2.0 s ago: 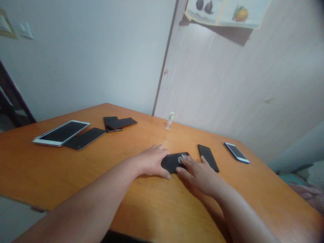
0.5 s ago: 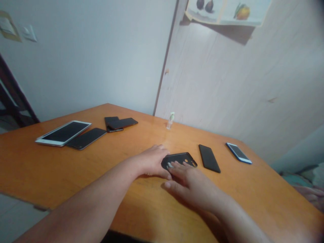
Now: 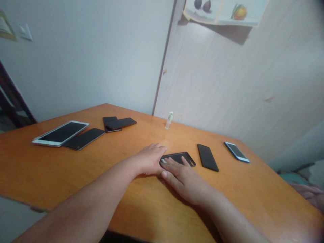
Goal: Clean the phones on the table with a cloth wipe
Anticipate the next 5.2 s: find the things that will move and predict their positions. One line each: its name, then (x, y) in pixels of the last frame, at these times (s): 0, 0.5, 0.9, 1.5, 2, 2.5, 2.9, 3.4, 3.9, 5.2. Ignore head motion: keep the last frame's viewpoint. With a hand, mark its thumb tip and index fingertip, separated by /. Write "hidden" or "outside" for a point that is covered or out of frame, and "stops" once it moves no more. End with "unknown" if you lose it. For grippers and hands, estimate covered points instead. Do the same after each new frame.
black phone case: (178, 159) (178, 159) (173, 162) (175, 162) (175, 163) (174, 166) (174, 166) (170, 164) (180, 161) (164, 164)
small grey cloth wipe: (165, 161) (165, 159) (178, 156) (184, 159) (187, 157) (178, 159) (183, 157) (181, 158) hidden (174, 161)
left hand: (169, 176)/(167, 154) (169, 177)/(168, 154) (170, 179)/(168, 159) (171, 178)/(168, 159) (165, 174)/(165, 154) (177, 159)/(178, 160) (171, 155)/(173, 152) (162, 177)/(165, 156) (160, 174)/(165, 156) (161, 174)/(164, 161)
right hand: (166, 172)/(162, 164) (169, 167)/(164, 161) (178, 163)/(175, 158) (187, 165)/(183, 162) (190, 153)/(188, 151) (180, 156)/(180, 158) (183, 156)/(182, 158) (185, 161)/(183, 162) (163, 160)/(160, 160) (178, 164)/(176, 163)

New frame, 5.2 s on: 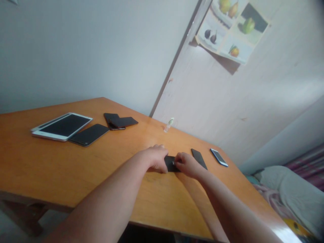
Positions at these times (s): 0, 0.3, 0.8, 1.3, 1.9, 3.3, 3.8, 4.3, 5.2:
small grey cloth wipe: (174, 163) (170, 164) (183, 165) (184, 165) (176, 161) (174, 160) (178, 157) (176, 157) (165, 154)
left hand: (166, 173)/(167, 162) (166, 173)/(166, 162) (164, 173)/(167, 161) (164, 173)/(167, 161) (165, 173)/(167, 161) (164, 173)/(168, 158) (165, 173)/(168, 159) (177, 158)/(177, 158) (166, 159)/(164, 164)
right hand: (178, 165)/(176, 165) (176, 166)/(174, 166) (187, 166)/(186, 166) (188, 165)/(186, 165) (179, 161)/(177, 161) (178, 166)/(172, 167) (182, 163)/(177, 162) (179, 158)/(178, 156) (171, 168)/(175, 161)

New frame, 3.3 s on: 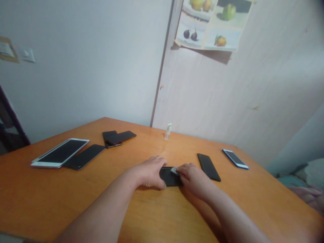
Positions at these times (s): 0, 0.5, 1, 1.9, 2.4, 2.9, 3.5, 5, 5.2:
black phone case: (172, 177) (174, 176) (175, 178) (172, 171) (169, 170) (175, 173) (181, 174) (178, 174) (174, 171)
small grey cloth wipe: (175, 171) (180, 167) (174, 168) (164, 165) (159, 164) (163, 167) (177, 173) (172, 166) (157, 161)
left hand: (163, 188)/(167, 169) (164, 188)/(167, 170) (175, 169)/(176, 169) (165, 171)/(163, 177) (158, 166)/(160, 167) (164, 169)/(164, 170) (173, 176)/(175, 175) (168, 167)/(169, 168) (157, 162)/(158, 164)
right hand: (180, 177)/(174, 179) (185, 173)/(180, 173) (177, 169)/(177, 166) (172, 181)/(177, 172) (171, 181)/(178, 173) (181, 190)/(182, 172) stops

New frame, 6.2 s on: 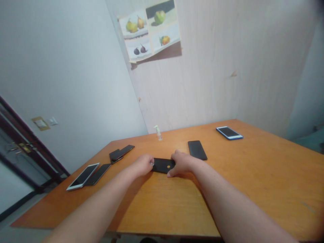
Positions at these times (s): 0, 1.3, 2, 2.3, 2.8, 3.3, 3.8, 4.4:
black phone case: (163, 165) (163, 165) (172, 165) (170, 165) (163, 165) (172, 164) (164, 165) (159, 158)
small grey cloth wipe: (152, 164) (155, 165) (171, 166) (168, 158) (169, 162) (171, 165) (156, 164) (141, 155)
left hand: (152, 167)/(151, 169) (154, 168)/(155, 169) (169, 167)/(169, 166) (168, 162)/(168, 163) (152, 159)/(152, 160) (168, 168)/(171, 168) (153, 167)/(157, 167) (143, 152)/(143, 152)
right hand: (168, 179)/(172, 163) (168, 178)/(172, 164) (169, 178)/(171, 163) (169, 177)/(169, 159) (168, 177)/(170, 159) (170, 178)/(170, 162) (169, 177)/(170, 159) (167, 163)/(172, 166)

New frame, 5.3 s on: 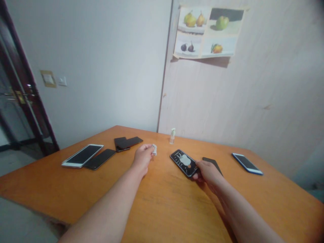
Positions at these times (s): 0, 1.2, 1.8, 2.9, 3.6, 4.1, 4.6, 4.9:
black phone case: hidden (173, 163) (173, 164) (181, 169) (180, 178) (181, 178) (181, 179) (180, 182)
small grey cloth wipe: (154, 150) (159, 151) hidden (150, 161) stops
black smartphone: (213, 164) (213, 164) (210, 166) (209, 167) (211, 166) (220, 166) (213, 162) (197, 160)
left hand: (156, 147)/(154, 148) (161, 149)/(159, 150) (153, 161)/(152, 161) (178, 174)/(180, 177) (171, 175)/(173, 173) (174, 176)/(175, 174) (174, 178)/(176, 179) (179, 167)/(180, 169)

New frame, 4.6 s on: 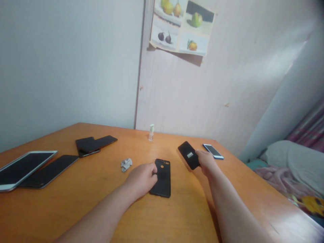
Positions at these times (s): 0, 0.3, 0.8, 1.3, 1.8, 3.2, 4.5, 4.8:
black smartphone: (189, 155) (175, 156) (159, 159) (150, 162) (155, 164) (148, 170) (159, 171) (166, 170)
left hand: (154, 177)/(156, 177) (159, 165)/(160, 167) (161, 157)/(166, 162) (148, 150)/(153, 154) (152, 150)/(155, 155) (144, 146)/(166, 158) (162, 166)/(163, 160) (161, 169)/(164, 164)
right hand: (195, 150)/(192, 155) (182, 149)/(179, 154) (165, 159)/(160, 157) (177, 148)/(174, 152) (162, 162)/(163, 167) (149, 184)/(152, 157) (166, 162)/(165, 155) (170, 165)/(167, 162)

